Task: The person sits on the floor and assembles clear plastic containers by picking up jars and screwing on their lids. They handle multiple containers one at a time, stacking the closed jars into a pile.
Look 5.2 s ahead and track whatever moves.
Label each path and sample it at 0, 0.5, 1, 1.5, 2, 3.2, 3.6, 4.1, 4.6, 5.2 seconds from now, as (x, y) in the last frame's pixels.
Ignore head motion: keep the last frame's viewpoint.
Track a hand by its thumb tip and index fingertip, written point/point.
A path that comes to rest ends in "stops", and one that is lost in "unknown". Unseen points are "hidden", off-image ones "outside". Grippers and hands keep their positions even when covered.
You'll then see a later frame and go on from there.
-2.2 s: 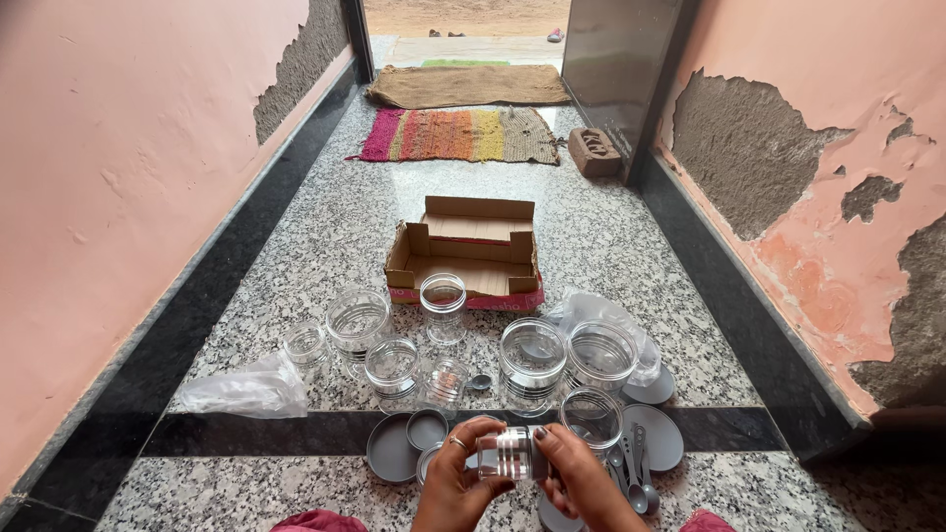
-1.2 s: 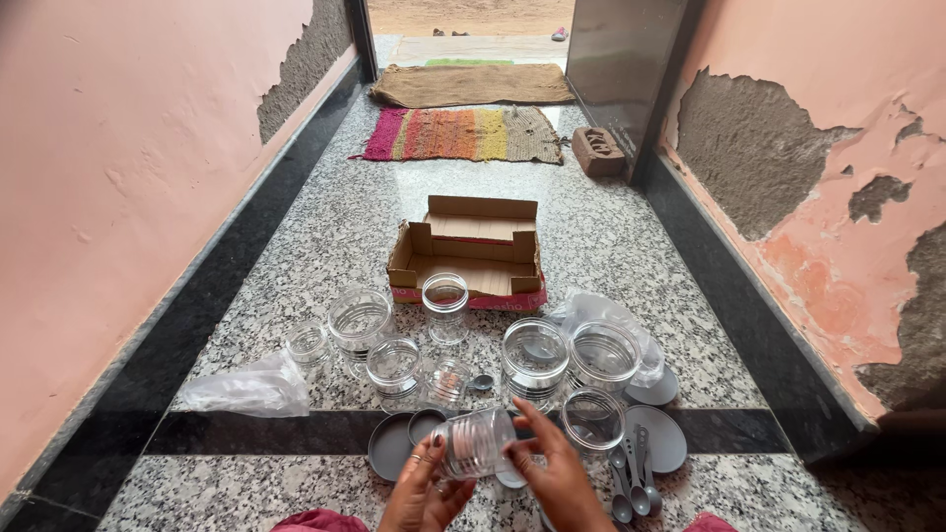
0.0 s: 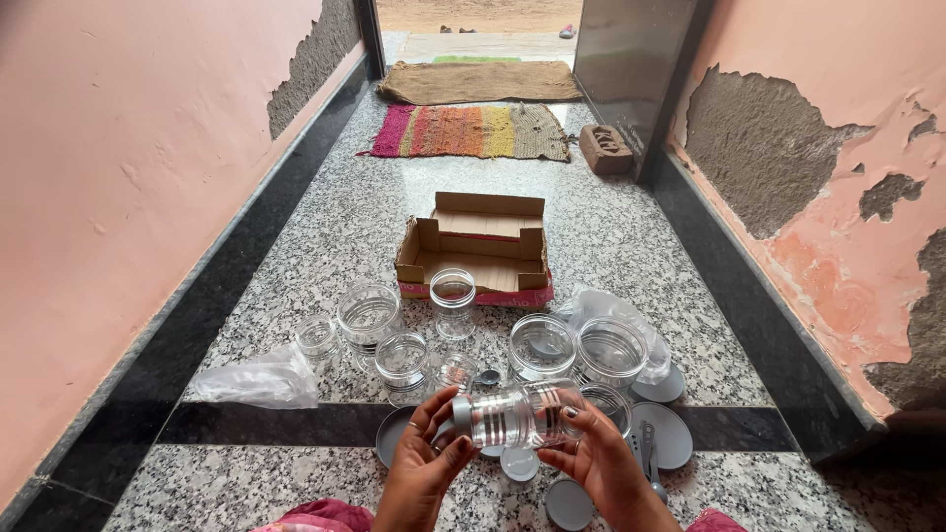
small clear jar with grey lid: (551, 414) (533, 438) (520, 450) (519, 464) (533, 425) (508, 442) (478, 458) (425, 445) (453, 464) hidden
small clear jar with grey lid: (491, 418) (483, 433) (485, 453) (461, 470) (467, 454) stops
medium clear striped jar: (454, 372) (454, 372) (454, 372) (454, 372) (462, 363) (476, 465) (471, 472) (418, 456) (431, 475) (456, 485)
medium grey lid: (568, 502) (568, 502) (568, 502) hidden hidden hidden hidden (563, 516) (550, 493) (502, 472)
left hand: (468, 440)/(454, 393) (474, 449)/(456, 401) (497, 484)/(478, 420) (473, 496)/(469, 435) (483, 395)/(469, 349) (490, 492)/(460, 427) (492, 492)/(459, 426) (445, 479)/(398, 421) (461, 502)/(424, 431) (483, 521)/(466, 456)
right hand: (571, 409)/(550, 395) (536, 434)/(525, 403) (526, 435)/(516, 425) (534, 490)/(497, 445) (532, 448)/(527, 391) (513, 466)/(525, 414) (482, 501)/(485, 446) (545, 493)/(549, 463) (555, 499)/(557, 468) (507, 482)/(496, 441)

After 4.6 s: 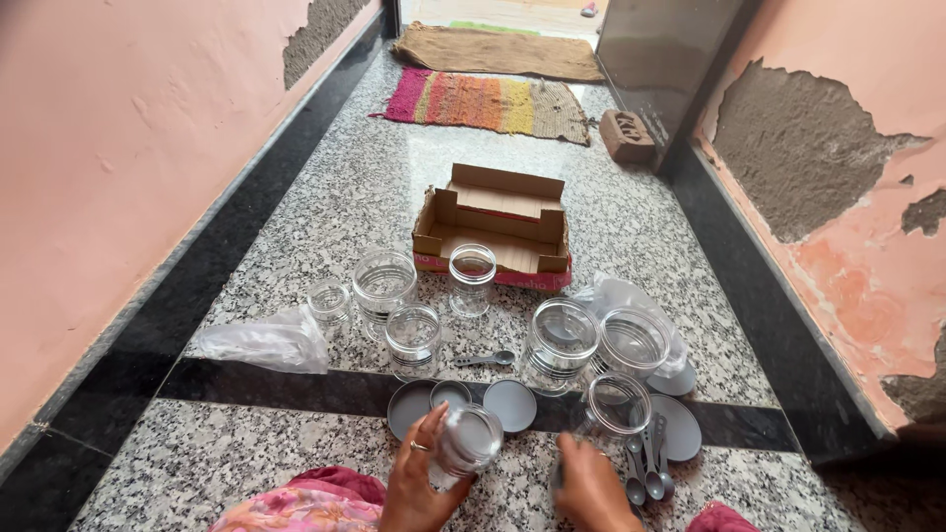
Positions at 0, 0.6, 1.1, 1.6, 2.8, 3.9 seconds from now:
medium clear striped jar: (463, 446) (485, 460) (486, 459) (495, 452) (521, 435) (531, 429)
medium grey lid: (559, 473) (522, 449) (516, 450) (529, 448) (554, 429) (563, 433)
left hand: (476, 475)/(444, 403) (496, 495)/(482, 431) (501, 497)/(483, 428) (511, 498)/(496, 422) (532, 479)/(515, 404) (535, 455)/(510, 397)
right hand: (562, 479)/(565, 450) (524, 459)/(514, 418) (525, 480)/(508, 418) (543, 447)/(537, 428) (557, 449)/(559, 382) (563, 404)/(543, 408)

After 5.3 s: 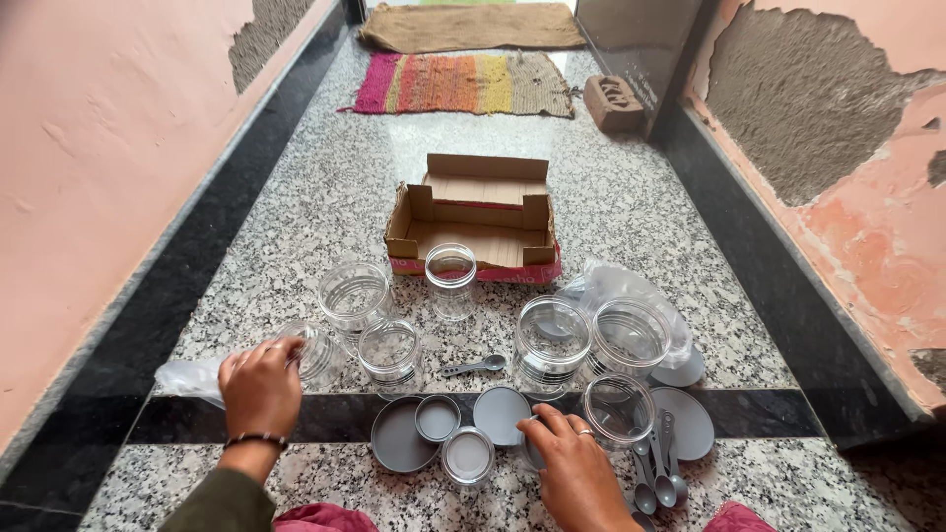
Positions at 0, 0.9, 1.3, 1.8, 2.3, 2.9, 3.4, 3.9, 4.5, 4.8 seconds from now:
medium clear striped jar: (541, 451) (550, 467) (547, 468) (543, 470) (554, 474) stops
medium grey lid: (537, 446) (545, 467) (544, 467) (540, 469) (556, 471) stops
small clear striped jar: (309, 355) (462, 329) (454, 334) (392, 305) (474, 354) (539, 388) (519, 404) (523, 410) (535, 407) (537, 413)
small grey lid: (436, 417) (436, 417) (436, 417) (436, 417) (436, 417) (446, 415) (464, 404) (468, 413) (480, 402) (493, 404)
left hand: (294, 361)/(300, 345) (460, 339)/(471, 330) (449, 341)/(460, 332) (369, 321)/(370, 309) (446, 380)/(451, 364) (442, 447)/(455, 387) (472, 442)/(462, 353) (479, 463)/(465, 342) (476, 403)/(484, 367) (494, 432)/(494, 363)
right hand: (550, 476)/(522, 422) (532, 478)/(530, 447) (552, 490)/(530, 439) (552, 501)/(531, 433) (540, 402)/(545, 369) (573, 393)/(569, 368) (540, 411)/(556, 363) (535, 436)/(549, 358) (550, 447)/(565, 359) (565, 415)/(559, 382)

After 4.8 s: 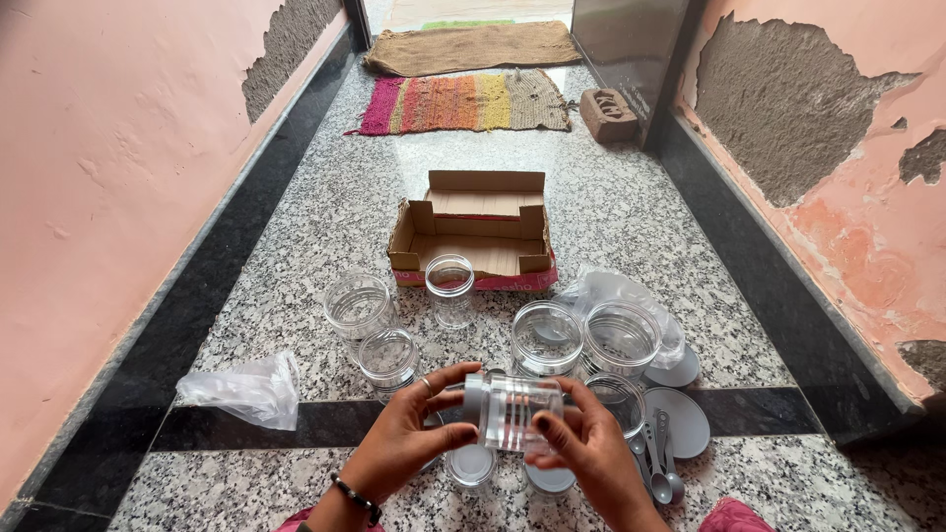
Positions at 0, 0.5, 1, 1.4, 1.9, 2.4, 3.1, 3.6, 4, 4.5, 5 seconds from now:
small clear striped jar: (520, 414) (512, 415) (509, 414) (507, 413) (503, 420) (513, 433) (509, 427) (620, 403) (619, 420) (605, 420) (556, 383)
small grey lid: (475, 405) (467, 404) (464, 402) (464, 403) (464, 401) (476, 409) (473, 408) (613, 391) (622, 416) (606, 416) (542, 370)
tall clear striped jar: (613, 408) (613, 408) (613, 408) (613, 408) (613, 408) (613, 408) (613, 408) (613, 408) (613, 408) (603, 423) (564, 391)
left hand: (476, 431)/(478, 367) (461, 414)/(466, 363) (461, 403)/(465, 366) (460, 400)/(466, 367) (456, 396)/(467, 376) (467, 424)/(477, 372) (473, 415)/(471, 372) (625, 428)/(621, 359) (617, 445)/(637, 387) (609, 449)/(592, 433) (542, 405)/(526, 396)
right hand: (546, 415)/(545, 386) (546, 409)/(525, 388) (560, 408)/(550, 385) (547, 421)/(558, 367) (524, 442)/(532, 400) (553, 405)/(516, 447) (540, 418)/(520, 418) (717, 370)/(713, 359) (711, 376)/(710, 364) (686, 376)/(688, 368) (621, 387)/(608, 386)

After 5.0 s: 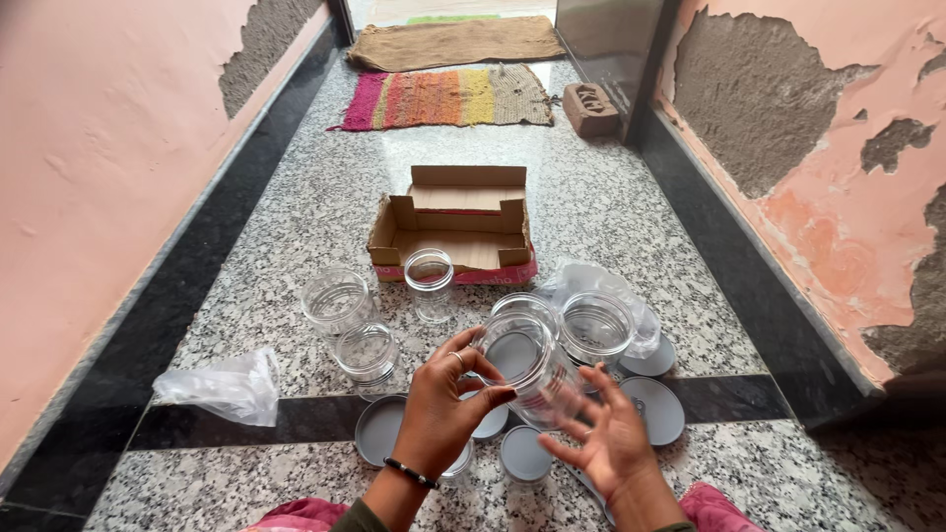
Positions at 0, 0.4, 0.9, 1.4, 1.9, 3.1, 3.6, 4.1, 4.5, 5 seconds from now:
small clear striped jar: (526, 369) (558, 370) (569, 358) (568, 360) hidden hidden hidden hidden hidden hidden
small grey lid: (513, 356) (551, 358) (559, 348) (558, 348) hidden hidden hidden hidden hidden hidden
tall clear striped jar: (535, 377) (565, 374) (577, 361) (575, 361) (559, 369) (533, 397) (540, 415) (513, 386) (519, 393) (511, 394)
wide grey lid: (489, 415) (489, 415) (494, 411) (479, 366) (503, 355) (506, 358) (529, 381) (462, 346) stops
left hand: (512, 391)/(497, 383) (487, 394)/(479, 361) (488, 425)/(496, 387) (489, 392)/(469, 335) (496, 364)/(488, 308) (522, 369)/(516, 311) (547, 413)/(544, 335) (482, 356)/(470, 303) (492, 365)/(481, 309) (482, 368)/(474, 311)
right hand: (593, 373)/(583, 374) (620, 368)/(584, 364) (631, 359)/(584, 359) (635, 362)/(600, 355) (616, 370)/(617, 339) (580, 366)/(536, 372) (573, 375)/(507, 386) (574, 374)/(523, 371) (585, 370)/(525, 362) (573, 376)/(523, 373)

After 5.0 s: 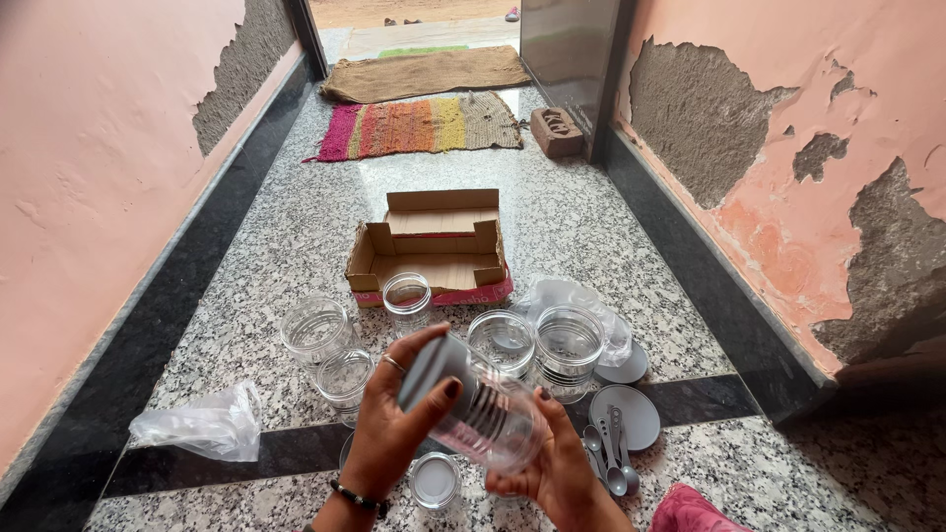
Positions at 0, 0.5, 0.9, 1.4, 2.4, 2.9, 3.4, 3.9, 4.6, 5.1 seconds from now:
tall clear striped jar: (482, 411) (474, 405) (484, 409) (583, 314) (493, 379) (481, 386) (467, 395) (467, 395) hidden hidden
wide grey lid: (429, 374) (421, 371) (447, 374) (611, 281) (492, 358) (481, 376) (466, 384) (466, 384) hidden hidden
large clear striped jar: (501, 346) (501, 346) (501, 346) (500, 351) (492, 387) (481, 391) (468, 398) (463, 403) (460, 414) (458, 404)
large grey lid: (352, 454) (352, 454) (352, 454) (352, 454) (352, 454) (352, 454) (368, 449) (406, 357) (444, 385) (444, 376)
left hand: (451, 387)/(443, 333) (432, 370)/(427, 332) (479, 380)/(458, 341) (509, 365)/(489, 333) (500, 409)/(457, 352) (487, 417)/(460, 368) (391, 490)/(384, 478) (398, 372)/(402, 372) (465, 436)/(424, 371) (499, 424)/(420, 355)
right hand: (542, 390)/(497, 390) (520, 409)/(508, 379) (506, 429)/(519, 360) (582, 320)/(631, 278) (495, 397)/(512, 345) (492, 405)/(500, 365) (490, 410)/(492, 374) (462, 418)/(481, 334) (477, 428)/(454, 350) (476, 420)/(444, 362)

